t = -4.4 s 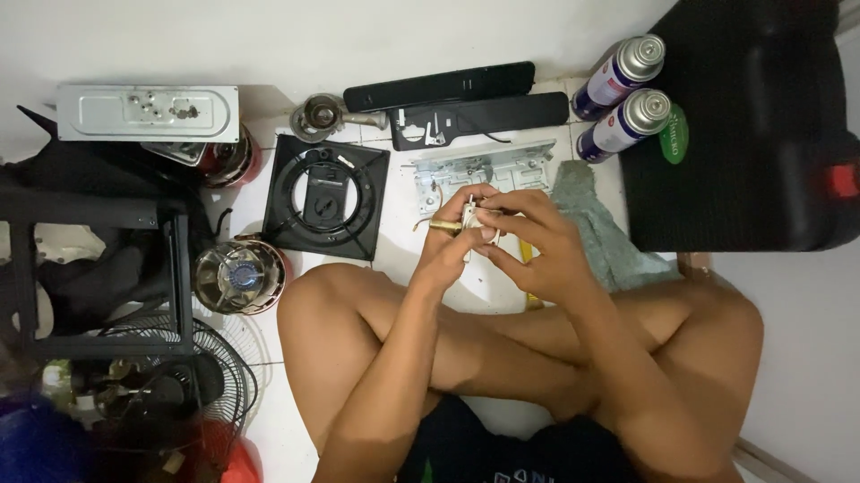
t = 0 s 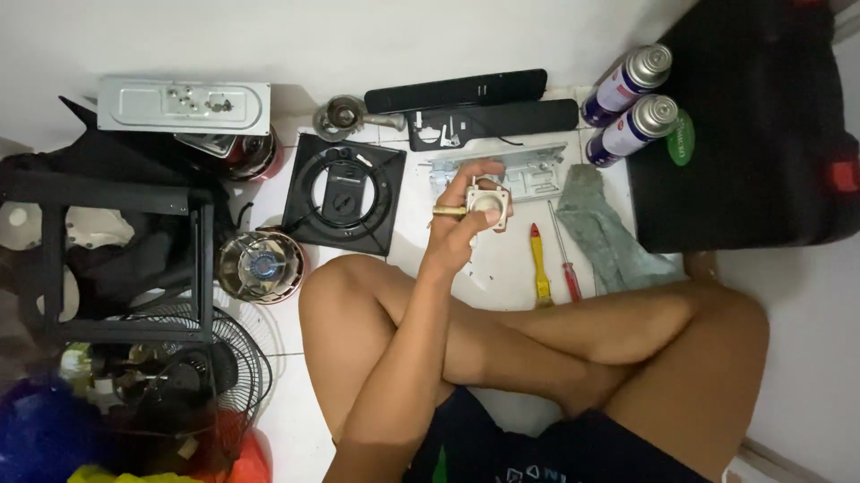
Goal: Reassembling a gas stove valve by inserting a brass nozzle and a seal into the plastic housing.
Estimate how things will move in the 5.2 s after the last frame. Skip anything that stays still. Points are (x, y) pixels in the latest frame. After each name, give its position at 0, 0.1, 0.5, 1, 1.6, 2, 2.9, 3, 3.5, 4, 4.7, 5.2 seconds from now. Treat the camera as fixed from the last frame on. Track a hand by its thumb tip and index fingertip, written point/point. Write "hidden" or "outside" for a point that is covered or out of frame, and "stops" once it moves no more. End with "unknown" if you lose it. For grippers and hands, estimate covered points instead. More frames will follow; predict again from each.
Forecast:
metal gas valve with brass nozzle: (485, 208) (490, 204) (490, 205) (491, 209) (494, 209) (495, 208) (494, 209) (495, 211) (497, 212) (498, 217) stops
left hand: (497, 209)/(500, 167) (496, 210)/(499, 159) (497, 215)/(502, 162) (498, 214)/(503, 160) (506, 214)/(509, 169) (505, 214)/(508, 168) (504, 216)/(506, 168) (505, 215)/(509, 168) (505, 217)/(514, 166) (505, 220)/(516, 172) (505, 223)/(522, 172) (510, 226)/(523, 171)

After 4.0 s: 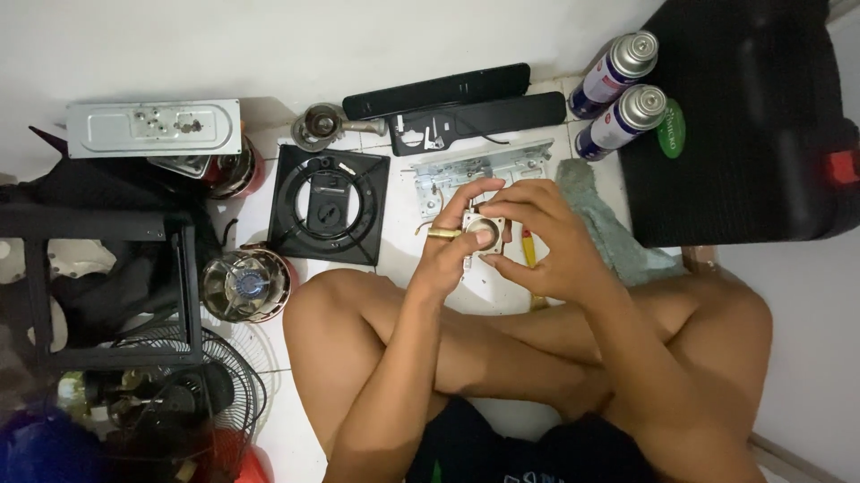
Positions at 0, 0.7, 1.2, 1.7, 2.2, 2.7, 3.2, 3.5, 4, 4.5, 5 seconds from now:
right hand: (484, 254)/(481, 211) (478, 259)/(484, 211) (480, 262)/(485, 217) (480, 256)/(485, 218) (480, 256)/(482, 214) (482, 250)/(479, 220) (475, 259)/(472, 217) (475, 257)/(476, 220) (473, 260)/(473, 221) (490, 266)/(493, 210) (491, 264)/(500, 218)

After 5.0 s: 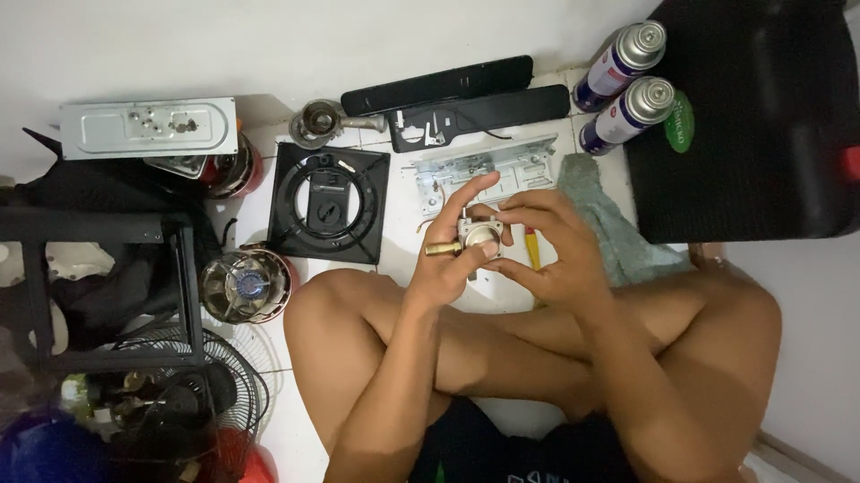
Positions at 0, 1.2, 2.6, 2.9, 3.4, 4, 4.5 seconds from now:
right hand: (491, 263)/(499, 216) (482, 258)/(496, 218) (470, 250)/(473, 215) (475, 247)/(470, 218) (477, 244)/(471, 216) (481, 247)/(475, 220) (477, 257)/(464, 214)

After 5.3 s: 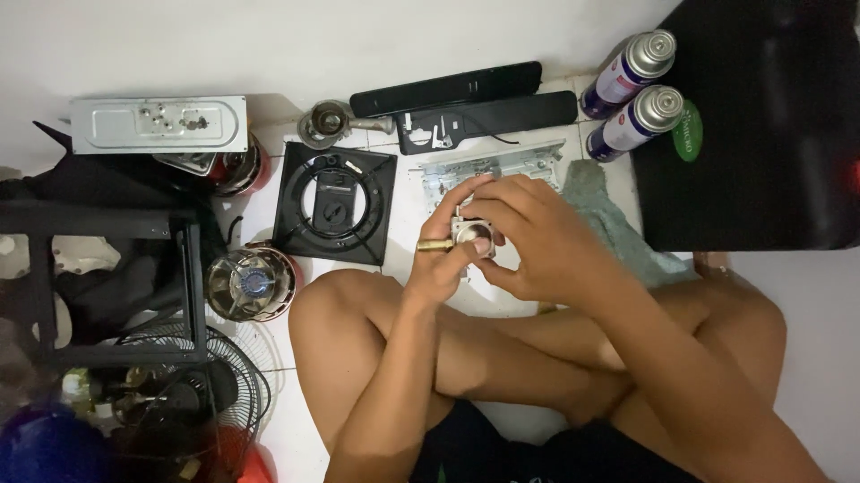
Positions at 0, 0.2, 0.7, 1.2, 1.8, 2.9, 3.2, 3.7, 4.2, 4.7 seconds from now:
metal gas valve with brass nozzle: (470, 239) (468, 238) (470, 239) (464, 236) (463, 236) (468, 239) (466, 239) (469, 239) (468, 240) (451, 227)
left hand: (487, 244)/(486, 176) (485, 244)/(485, 177) (486, 244)/(488, 184) (476, 242)/(474, 180) (474, 241)/(475, 184) (480, 243)/(483, 185) (478, 241)/(482, 185) (478, 247)/(483, 189) (480, 244)/(487, 187) (466, 230)/(463, 175)
right hand: (480, 255)/(461, 213) (479, 252)/(465, 216) (472, 246)/(464, 219) (469, 252)/(483, 211) (467, 253)/(481, 213) (475, 257)/(490, 217) (472, 260)/(486, 216) (477, 256)/(488, 212) (478, 258)/(491, 213) (558, 279)/(558, 268)

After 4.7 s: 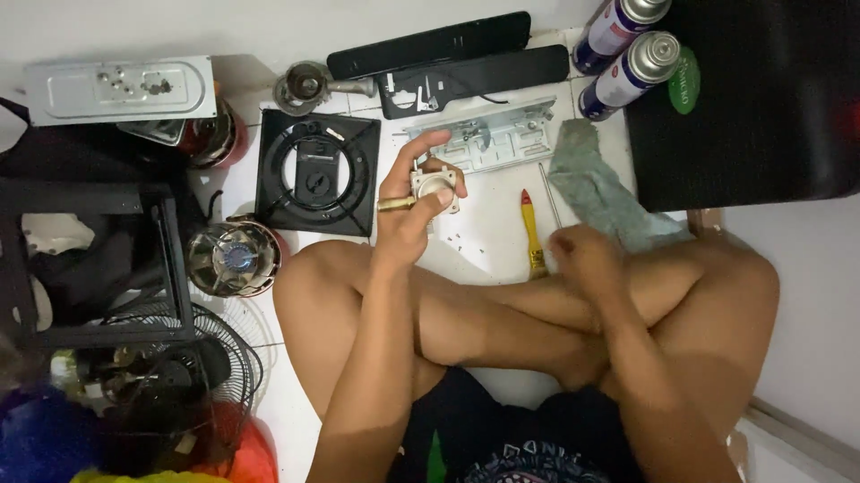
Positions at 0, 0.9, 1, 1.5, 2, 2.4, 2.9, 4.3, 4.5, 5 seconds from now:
metal gas valve with brass nozzle: (433, 192) (441, 211) (438, 205) (444, 218) (437, 208) (434, 208) (433, 208) (432, 204) stops
left hand: (448, 194)/(443, 134) (454, 210)/(460, 145) (453, 210)/(458, 143) (462, 226)/(469, 159) (465, 214)/(459, 150) (456, 217)/(454, 150) (455, 215)/(451, 146) (446, 207)/(441, 131) (446, 210)/(442, 136) (442, 203)/(443, 136)
right hand: (550, 244)/(551, 233) (484, 253)/(481, 252) (483, 254)/(480, 253) (478, 248)/(483, 239) (463, 238)/(465, 187) (453, 221)/(435, 186) (449, 224)/(423, 187) (445, 221)/(444, 176) (443, 221)/(444, 177) (435, 216)/(441, 179)

